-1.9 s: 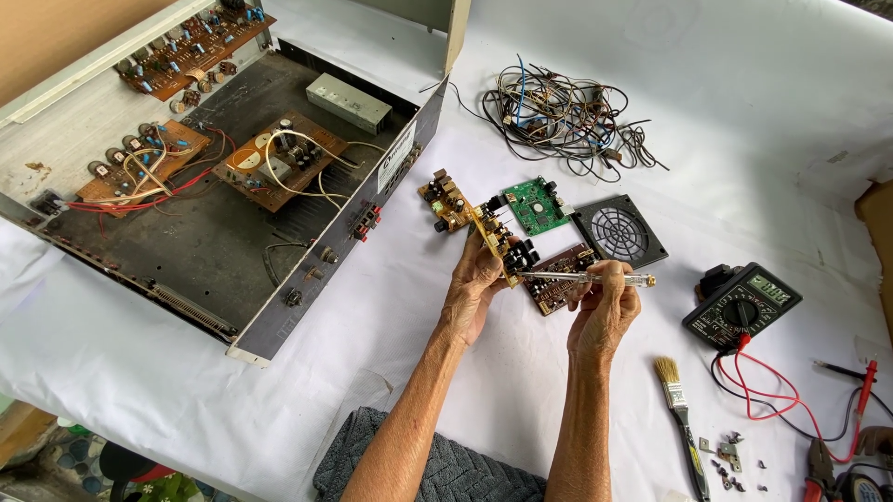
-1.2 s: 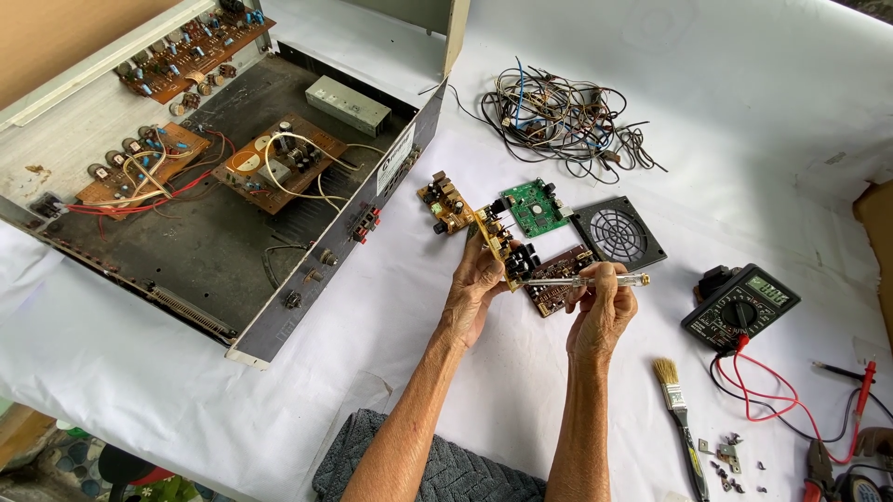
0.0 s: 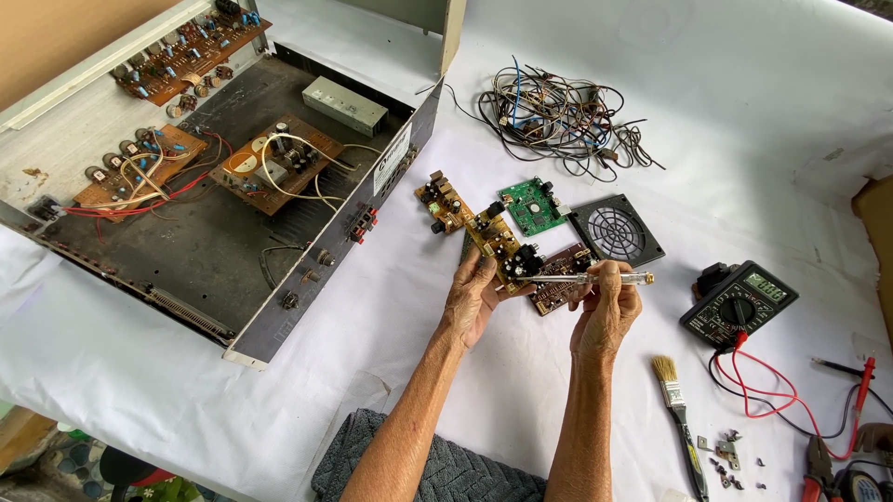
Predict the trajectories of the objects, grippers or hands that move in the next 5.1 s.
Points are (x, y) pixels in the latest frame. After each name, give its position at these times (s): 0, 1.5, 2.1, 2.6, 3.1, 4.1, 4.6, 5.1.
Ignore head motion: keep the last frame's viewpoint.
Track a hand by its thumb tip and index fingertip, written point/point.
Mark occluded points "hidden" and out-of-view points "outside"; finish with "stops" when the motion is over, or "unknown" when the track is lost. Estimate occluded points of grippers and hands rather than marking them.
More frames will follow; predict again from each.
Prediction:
left hand: (495, 257)/(490, 228) (502, 262)/(481, 225) (506, 264)/(480, 226) (506, 264)/(476, 225) (507, 266)/(479, 227) (515, 264)/(486, 226) (497, 255)/(481, 231) (493, 261)/(479, 238)
right hand: (613, 264)/(596, 269) (633, 267)/(612, 270) (628, 267)/(607, 269) (626, 265)/(604, 269) (626, 265)/(605, 269) (605, 260)/(592, 266) (604, 260)/(589, 267) (629, 265)/(609, 270)

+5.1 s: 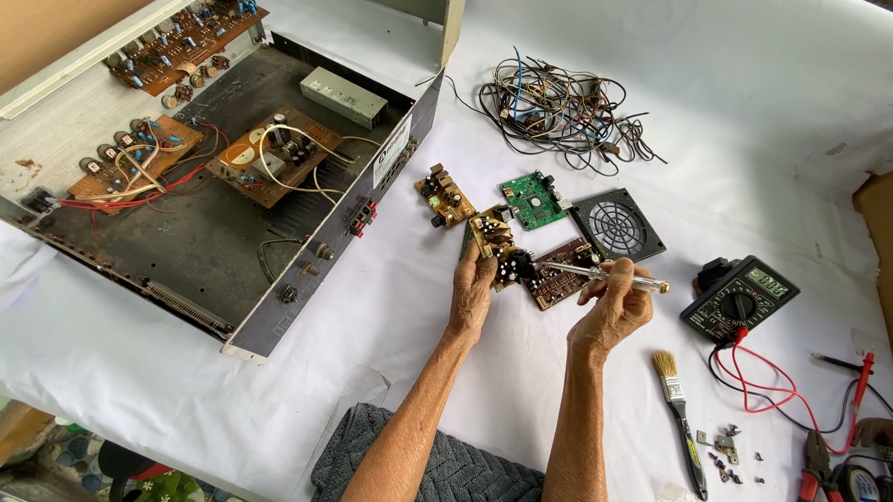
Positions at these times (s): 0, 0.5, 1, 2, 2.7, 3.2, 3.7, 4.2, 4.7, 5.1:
yellow-brown circuit board with black jacks: (497, 247) (503, 252) (504, 257) (509, 264) stops
clear-handled tester screwdriver: (603, 276) (596, 270) (591, 268) (591, 269) (590, 266) (587, 264) (585, 263) (590, 264) stops
left hand: (493, 256)/(479, 233) (514, 262)/(503, 230) (514, 262)/(500, 236) (520, 266)/(511, 236) (521, 263)/(513, 242) (522, 263)/(514, 245) (525, 262)/(514, 245) (523, 262)/(515, 246) (521, 263)/(513, 244) (517, 268)/(509, 246)
right hand: (631, 260)/(611, 265) (629, 262)/(608, 262) (624, 261)/(601, 261) (623, 261)/(602, 261) (619, 259)/(600, 259) (613, 256)/(596, 257) (611, 256)/(593, 256) (620, 259)/(600, 257) stops

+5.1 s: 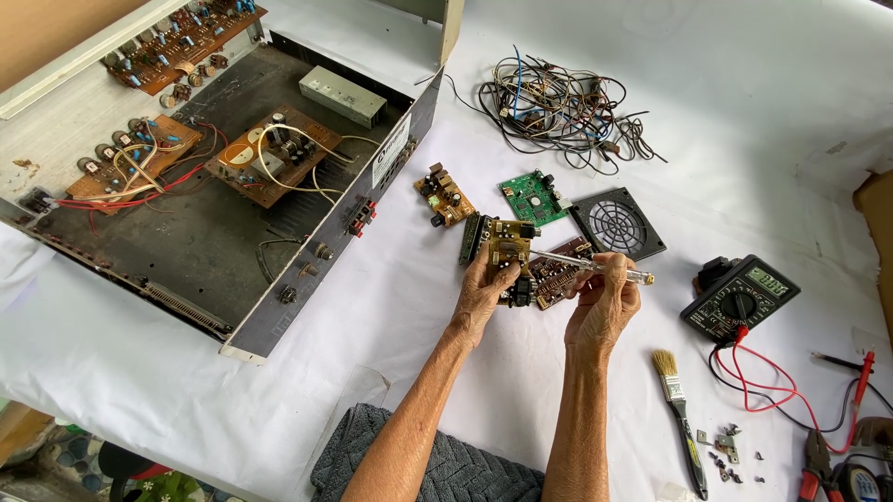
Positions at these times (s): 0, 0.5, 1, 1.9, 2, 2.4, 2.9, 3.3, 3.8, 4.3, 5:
left hand: (516, 267)/(509, 245) (521, 262)/(511, 232) (525, 277)/(510, 236) (511, 253)/(512, 230) (508, 253)/(511, 233) (504, 253)/(507, 233) (499, 253)/(500, 232) (508, 254)/(500, 228) (499, 255)/(494, 233) stops

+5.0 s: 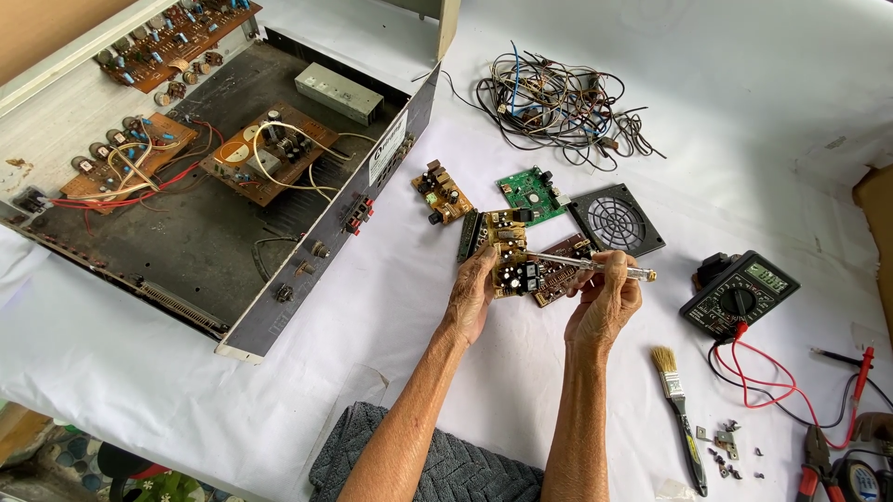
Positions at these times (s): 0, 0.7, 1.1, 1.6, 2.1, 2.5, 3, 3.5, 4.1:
left hand: (494, 251)/(495, 236) (518, 250)/(511, 225) (517, 253)/(515, 227) (502, 243)/(496, 224) (500, 244)/(497, 224) (494, 246)/(494, 229) stops

